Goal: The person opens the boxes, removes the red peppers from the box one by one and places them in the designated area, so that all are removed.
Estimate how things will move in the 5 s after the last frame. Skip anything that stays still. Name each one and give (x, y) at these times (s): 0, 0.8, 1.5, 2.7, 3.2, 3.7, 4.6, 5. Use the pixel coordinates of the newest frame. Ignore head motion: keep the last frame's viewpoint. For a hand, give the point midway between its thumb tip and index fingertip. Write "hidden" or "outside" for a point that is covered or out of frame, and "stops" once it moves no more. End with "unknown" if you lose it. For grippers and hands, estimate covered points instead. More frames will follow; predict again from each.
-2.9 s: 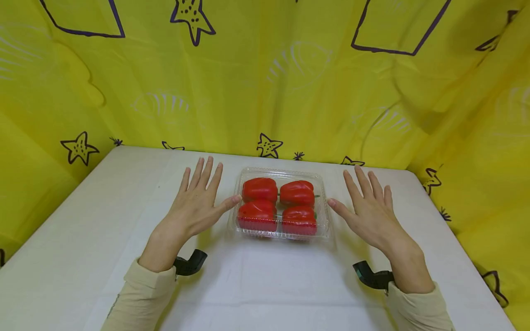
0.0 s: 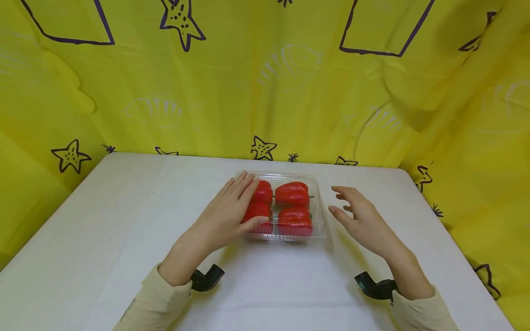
left hand: (266, 200) (322, 227) (323, 234) (317, 227) (321, 226) (318, 224) (328, 230) (327, 227)
right hand: (335, 197) (332, 210) (329, 215) (326, 221) (327, 223) (326, 223) (325, 228) (325, 228)

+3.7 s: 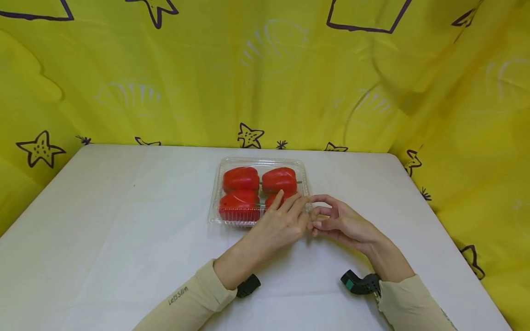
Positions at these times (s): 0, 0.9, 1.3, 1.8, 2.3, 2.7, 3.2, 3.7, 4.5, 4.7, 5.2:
left hand: (306, 215) (317, 220) (316, 217) (314, 215) (288, 209) (255, 204) (238, 198) (236, 197) (229, 194) (227, 194) (224, 193)
right hand: (315, 213) (314, 218) (313, 218) (313, 216) (315, 211) (315, 206) (317, 199) (309, 203) stops

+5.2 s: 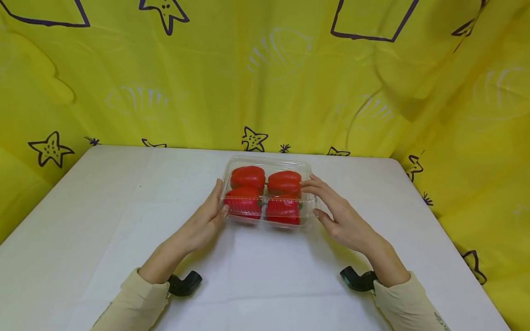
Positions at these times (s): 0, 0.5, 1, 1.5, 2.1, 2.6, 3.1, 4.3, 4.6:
clear plastic clamshell box: (266, 192) (266, 194) (266, 194) (265, 196) (266, 196) (270, 202) (271, 205) stops
left hand: (229, 194) (228, 195) (239, 197) (239, 204) unknown
right hand: (312, 201) (315, 198) (318, 192) (318, 177) (321, 166) (327, 162) (327, 166) (322, 177) (322, 177)

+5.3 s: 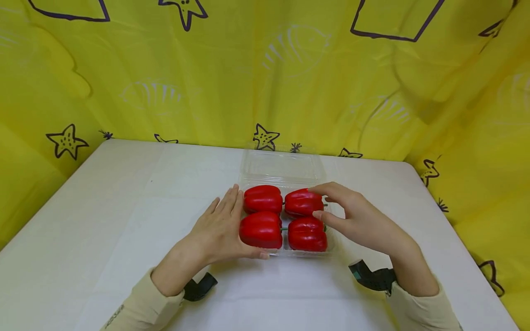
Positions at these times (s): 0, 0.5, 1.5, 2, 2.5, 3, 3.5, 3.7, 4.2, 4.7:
red bell pepper: (307, 234) (307, 234) (306, 234) (305, 231) (305, 233) (308, 230) (308, 228) (310, 230) (313, 219) (324, 206)
right hand: (314, 206) (305, 232) (292, 237) (299, 229) (295, 236) (301, 221) (301, 230) (302, 232) (308, 224) (318, 210)

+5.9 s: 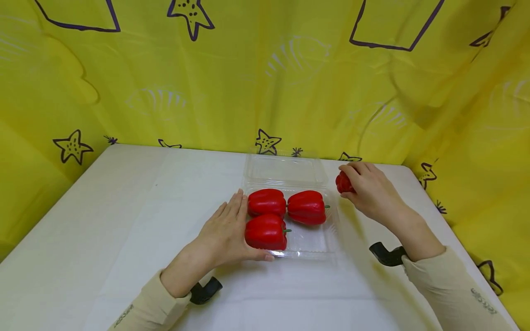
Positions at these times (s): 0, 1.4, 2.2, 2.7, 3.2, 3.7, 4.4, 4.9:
right hand: (346, 183) (353, 188) (351, 184) (342, 181) (320, 187) (302, 201) (300, 214) (301, 215)

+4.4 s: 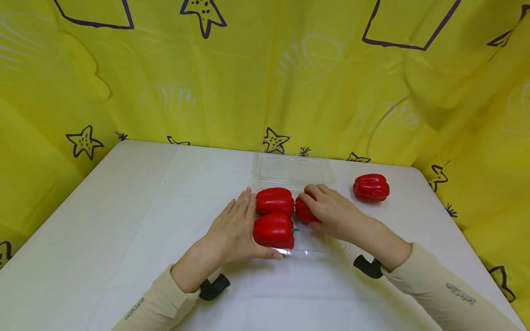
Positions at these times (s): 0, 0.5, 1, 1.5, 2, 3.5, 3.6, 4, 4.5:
red bell pepper: (314, 209) (314, 208) (314, 208) (313, 203) (318, 201) (349, 179) (353, 178) (366, 175) (381, 172)
right hand: (308, 213) (309, 215) (309, 213) (309, 207) (315, 204) (351, 178) (354, 177) (368, 175) (384, 172)

